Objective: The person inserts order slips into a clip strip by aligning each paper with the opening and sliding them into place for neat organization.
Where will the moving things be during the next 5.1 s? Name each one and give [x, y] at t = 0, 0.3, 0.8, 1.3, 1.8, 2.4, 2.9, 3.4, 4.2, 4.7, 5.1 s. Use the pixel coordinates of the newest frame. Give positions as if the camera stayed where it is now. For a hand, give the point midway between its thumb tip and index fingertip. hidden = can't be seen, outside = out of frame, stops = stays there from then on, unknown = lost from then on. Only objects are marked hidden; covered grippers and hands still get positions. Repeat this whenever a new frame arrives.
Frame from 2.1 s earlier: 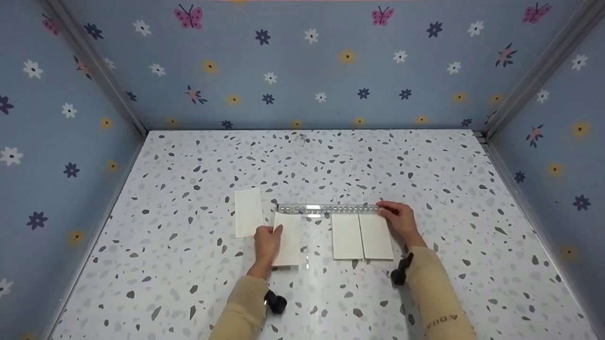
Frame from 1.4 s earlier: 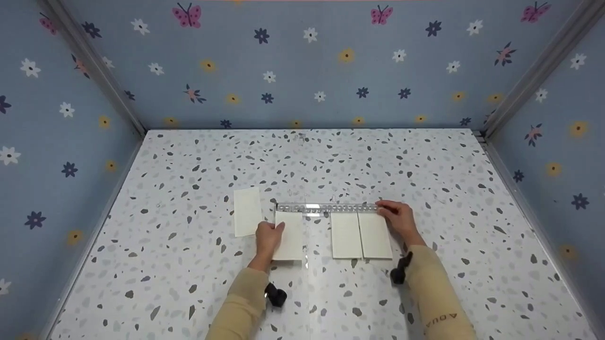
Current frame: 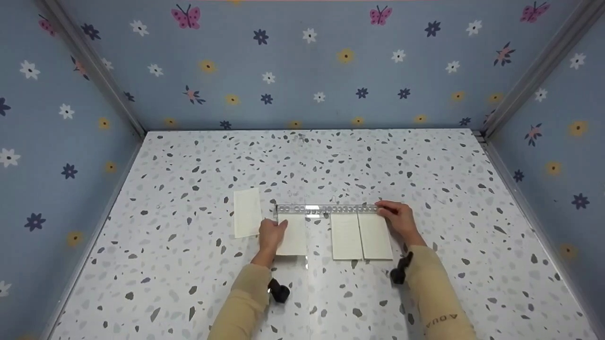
white paper order slip: [291, 234] [292, 235] [293, 234] [295, 234] [296, 233] [299, 234] [301, 233] [304, 233] [308, 233] stops
left hand: [276, 219] [277, 218] [278, 218] [281, 218] [281, 218] [284, 218] [285, 218] [289, 217] [293, 217] stops

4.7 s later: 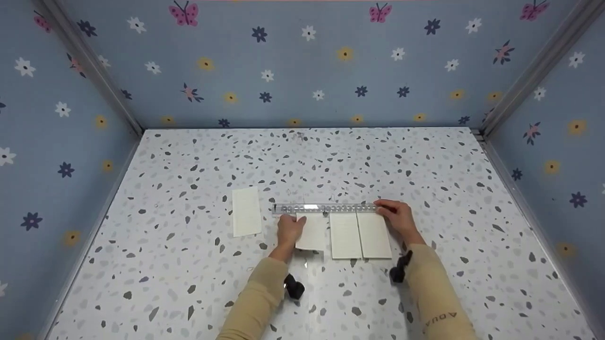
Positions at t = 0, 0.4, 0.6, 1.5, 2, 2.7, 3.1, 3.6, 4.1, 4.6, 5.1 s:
left hand: [294, 215] [296, 215] [297, 215] [301, 216] [300, 216] [300, 216] [296, 215] [286, 213] [268, 207] [245, 201] [233, 197]

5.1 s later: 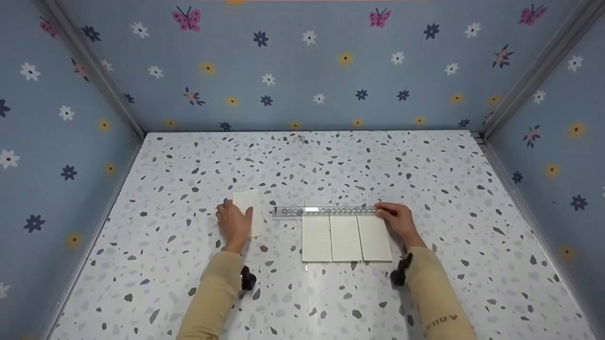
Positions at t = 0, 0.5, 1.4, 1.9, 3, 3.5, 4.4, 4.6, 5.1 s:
white paper order slip: [247, 214] [247, 214] [247, 214] [247, 214] [250, 213] [254, 214] [265, 226] [269, 230] [276, 238]
left hand: [234, 200] [233, 201] [234, 203] [234, 202] [237, 200] [241, 201] [253, 213] [256, 216] [263, 223]

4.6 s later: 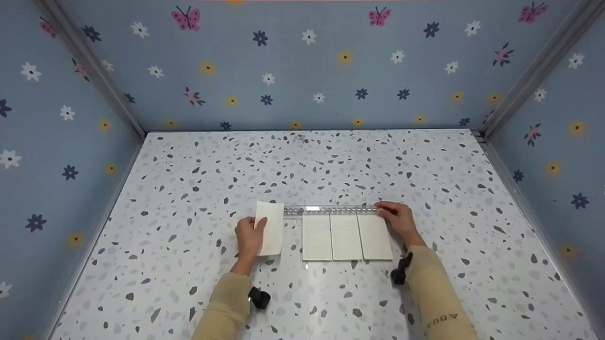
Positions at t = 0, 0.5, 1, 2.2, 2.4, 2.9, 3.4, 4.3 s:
white paper order slip: [269, 229] [276, 237] [280, 240] [286, 238] stops
left hand: [256, 215] [263, 222] [268, 226] [271, 225] [271, 224] [271, 221] stops

